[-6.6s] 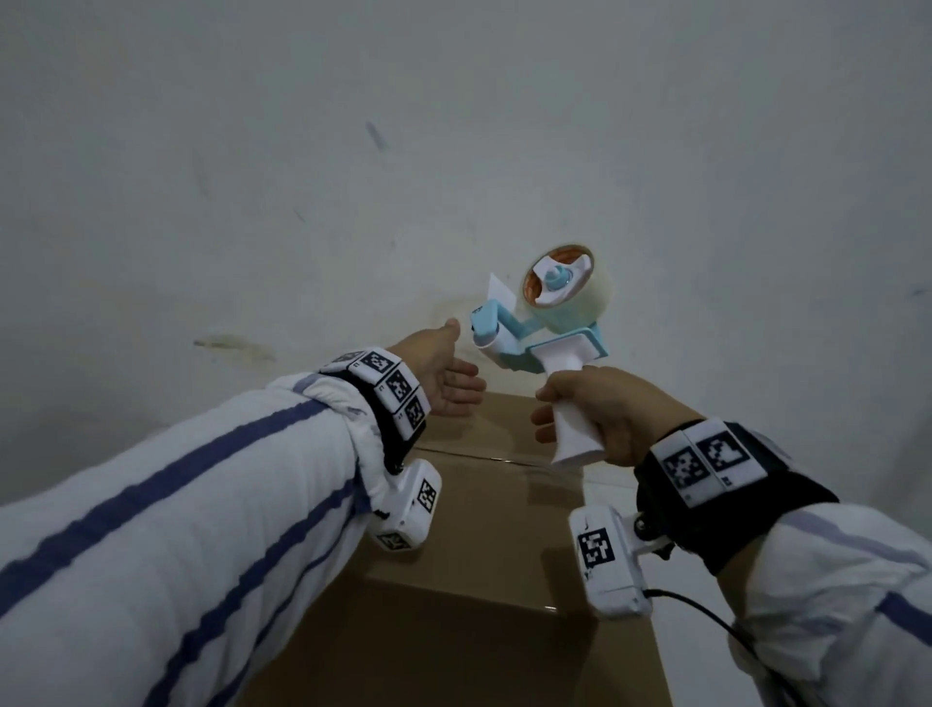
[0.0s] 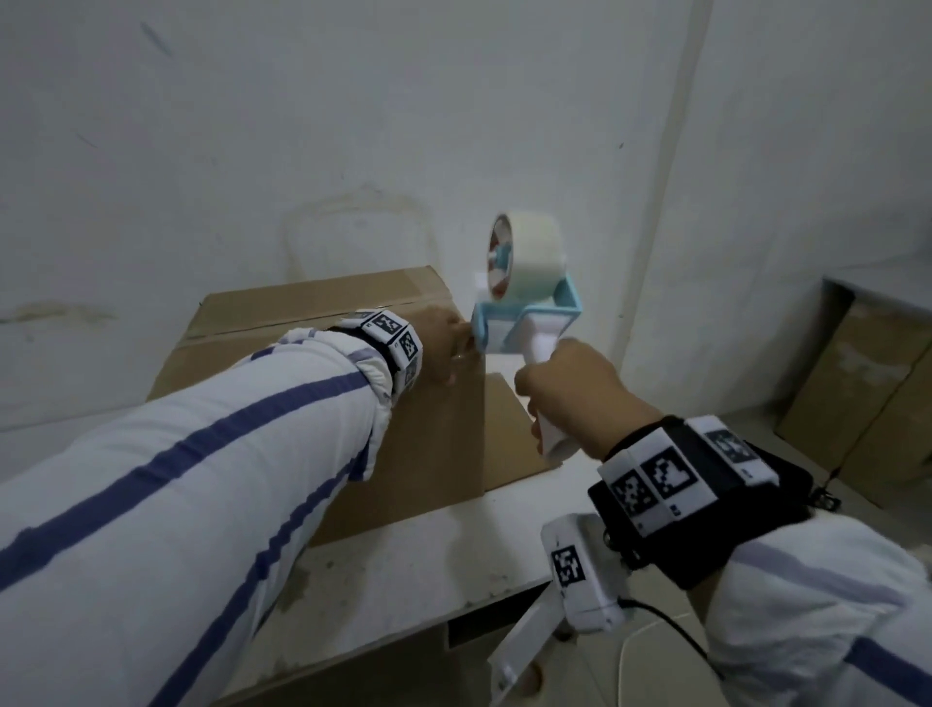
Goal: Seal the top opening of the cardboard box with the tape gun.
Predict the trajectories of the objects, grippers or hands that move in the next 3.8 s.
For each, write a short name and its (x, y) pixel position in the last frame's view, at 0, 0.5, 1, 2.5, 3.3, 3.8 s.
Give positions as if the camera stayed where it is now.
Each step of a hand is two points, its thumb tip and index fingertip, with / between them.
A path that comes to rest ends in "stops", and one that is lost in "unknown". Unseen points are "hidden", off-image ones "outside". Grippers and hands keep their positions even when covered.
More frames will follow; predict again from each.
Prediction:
brown cardboard box: (357, 401) (363, 390) (389, 399) (382, 400) (323, 397) (323, 397)
blue and white tape gun: (529, 309) (516, 258) (486, 233) (446, 222) (338, 203) (199, 213)
left hand: (452, 377)/(462, 345) (473, 346)/(473, 338) (430, 313)/(443, 306) (435, 291)/(437, 278) (311, 269)/(328, 264) (166, 248)/(195, 260)
right hand: (527, 388)/(535, 382) (500, 322)/(511, 317) (458, 292)/(478, 284) (410, 275)/(425, 276) (324, 266)/(336, 259) (198, 285)/(218, 265)

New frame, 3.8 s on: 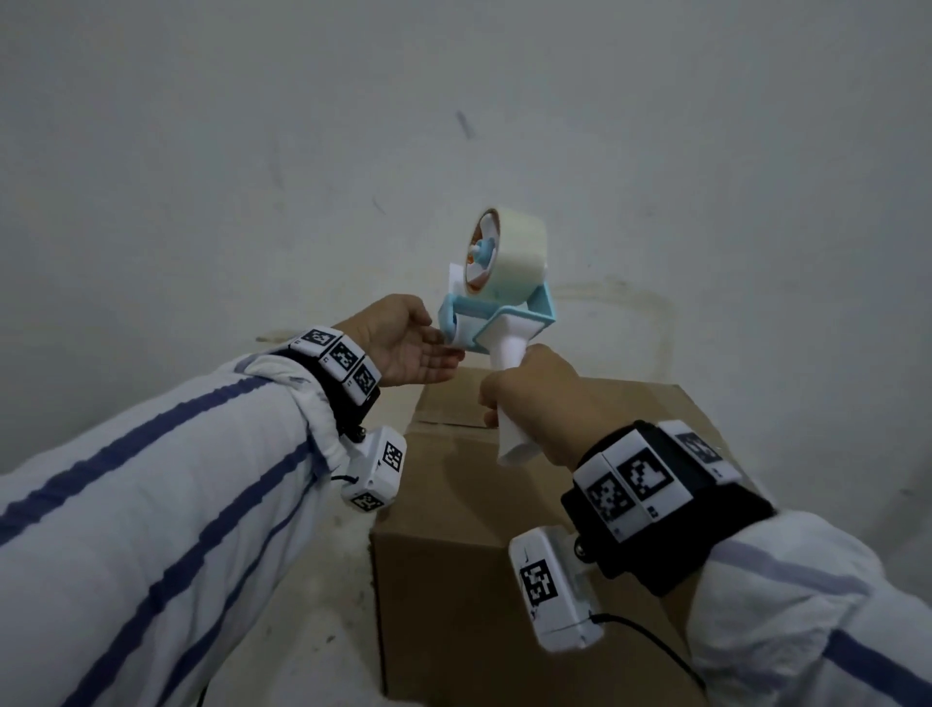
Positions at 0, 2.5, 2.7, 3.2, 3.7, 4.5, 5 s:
brown cardboard box: (539, 518) (556, 514) (558, 518) (553, 518) (545, 515) (576, 530) (563, 522)
blue and white tape gun: (499, 311) (417, 334) (414, 333) (417, 334) (409, 336) (385, 384) (398, 387)
left hand: (440, 331)/(462, 347) (440, 368)/(449, 373) (434, 377)/(447, 374) (435, 375)/(449, 368) (434, 375)/(447, 362) (427, 377)/(432, 378) (403, 423)/(425, 413)
right hand: (477, 392)/(498, 369) (403, 393)/(410, 393) (399, 391)/(402, 388) (398, 393)/(412, 388) (391, 376)/(400, 384) (376, 440)/(387, 434) (383, 447)/(397, 443)

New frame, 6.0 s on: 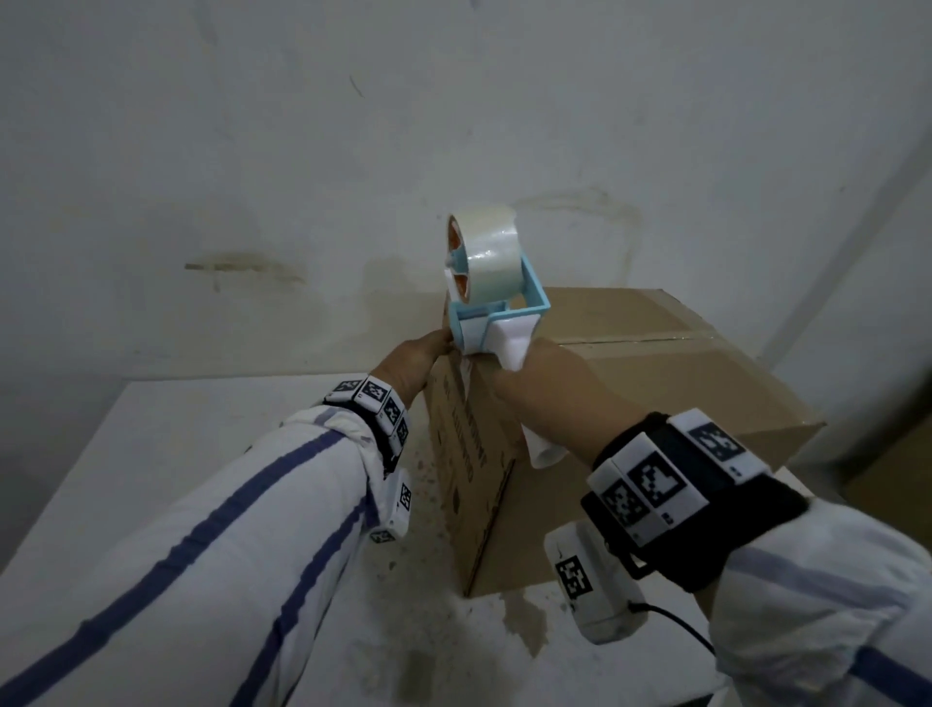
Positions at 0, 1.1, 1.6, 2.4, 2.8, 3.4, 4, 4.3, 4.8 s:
blue and white tape gun: (495, 312) (545, 386) (609, 537) (624, 637) (636, 607) (696, 513) (556, 334) (528, 335) (536, 335)
left hand: (461, 338)/(464, 335) (491, 378)/(490, 362) (479, 386)/(474, 381) (491, 431)/(495, 399) (524, 433)/(508, 398) (541, 490)/(514, 394) (518, 438)/(490, 404) (551, 452)/(501, 395) (558, 458)/(496, 409)
right hand: (499, 373)/(506, 372) (537, 462)/(546, 454) (601, 631)/(619, 609) outside (591, 693)/(596, 690) (624, 596)/(640, 573) (545, 414)/(558, 397) (531, 401)/(538, 395) (536, 397)/(549, 396)

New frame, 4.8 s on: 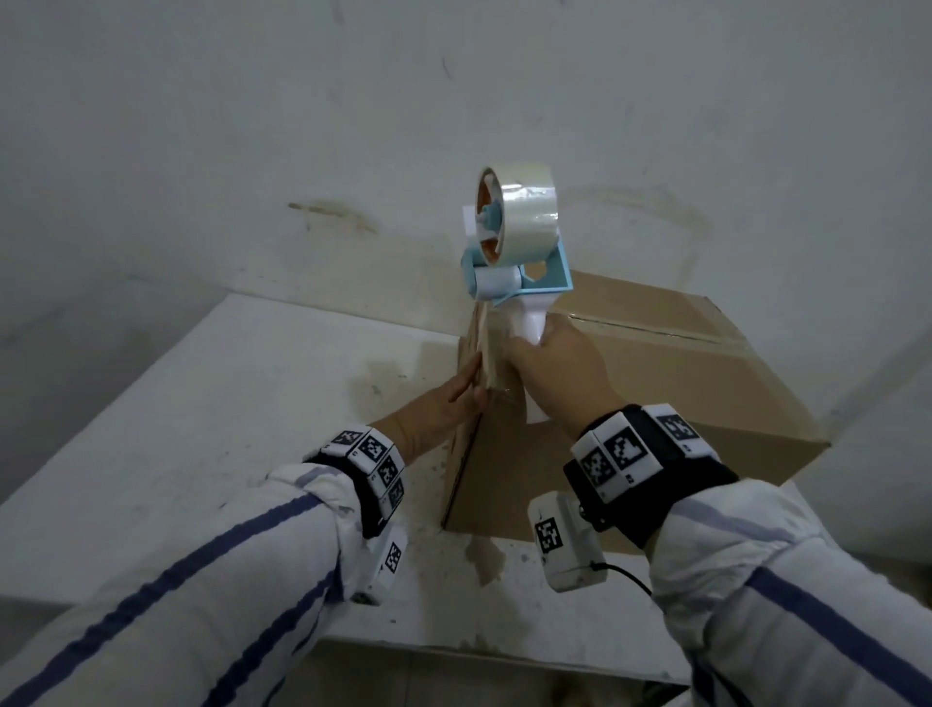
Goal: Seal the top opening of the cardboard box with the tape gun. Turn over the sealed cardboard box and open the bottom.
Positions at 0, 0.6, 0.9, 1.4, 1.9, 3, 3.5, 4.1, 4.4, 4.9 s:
brown cardboard box: (626, 408) (633, 405) (633, 414) (628, 412) (610, 412) (610, 412) (610, 412) (604, 422) (580, 421) (594, 428)
blue and white tape gun: (518, 273) (530, 265) (554, 273) (549, 272) (459, 254) (317, 384) (288, 369) stops
left hand: (507, 372)/(489, 348) (508, 304)/(521, 327) (507, 284)/(515, 293) (509, 312)/(517, 308) (461, 352)/(477, 349) (255, 417)/(247, 402) (341, 335)/(332, 312) (517, 307)/(521, 297) (548, 320)/(550, 302) (537, 307)/(532, 312)
right hand: (509, 326)/(524, 332) (516, 317)/(522, 328) (530, 318)/(530, 327) (525, 312)/(526, 327) (468, 330)/(480, 319) (305, 419)/(324, 410) (343, 350)/(352, 337) (547, 343)/(559, 339) (565, 351)/(566, 334) (638, 372)/(660, 356)

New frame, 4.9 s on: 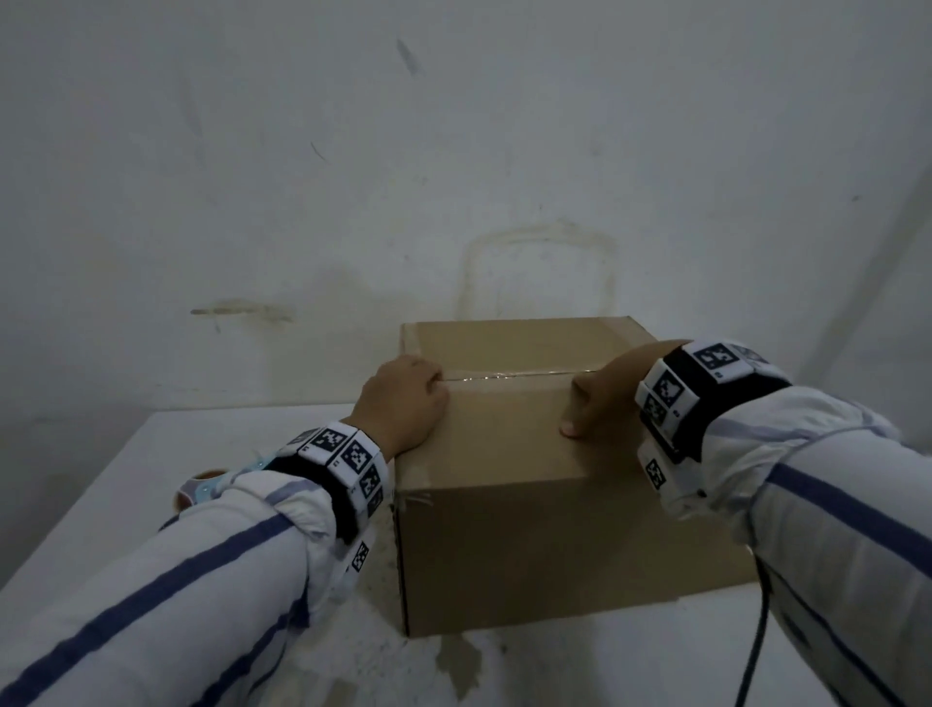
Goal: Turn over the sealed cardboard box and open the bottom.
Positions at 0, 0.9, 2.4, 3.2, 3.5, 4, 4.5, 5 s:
brown cardboard box: (553, 469) (553, 442) (542, 460) (527, 430) (519, 425) (518, 399) stops
left hand: (441, 379)/(441, 382) (458, 504)/(443, 422) (418, 355)/(376, 365) (453, 406)/(385, 344) (432, 394)/(395, 358) (472, 434)/(408, 377) (455, 396)/(402, 371) (417, 396)/(391, 381)
right hand: (557, 426)/(583, 396) (523, 474)/(529, 420) (688, 365)/(744, 328) (644, 425)/(710, 362) (646, 409)/(676, 370) (628, 457)/(632, 380) (615, 420)/(615, 370) (557, 506)/(552, 402)

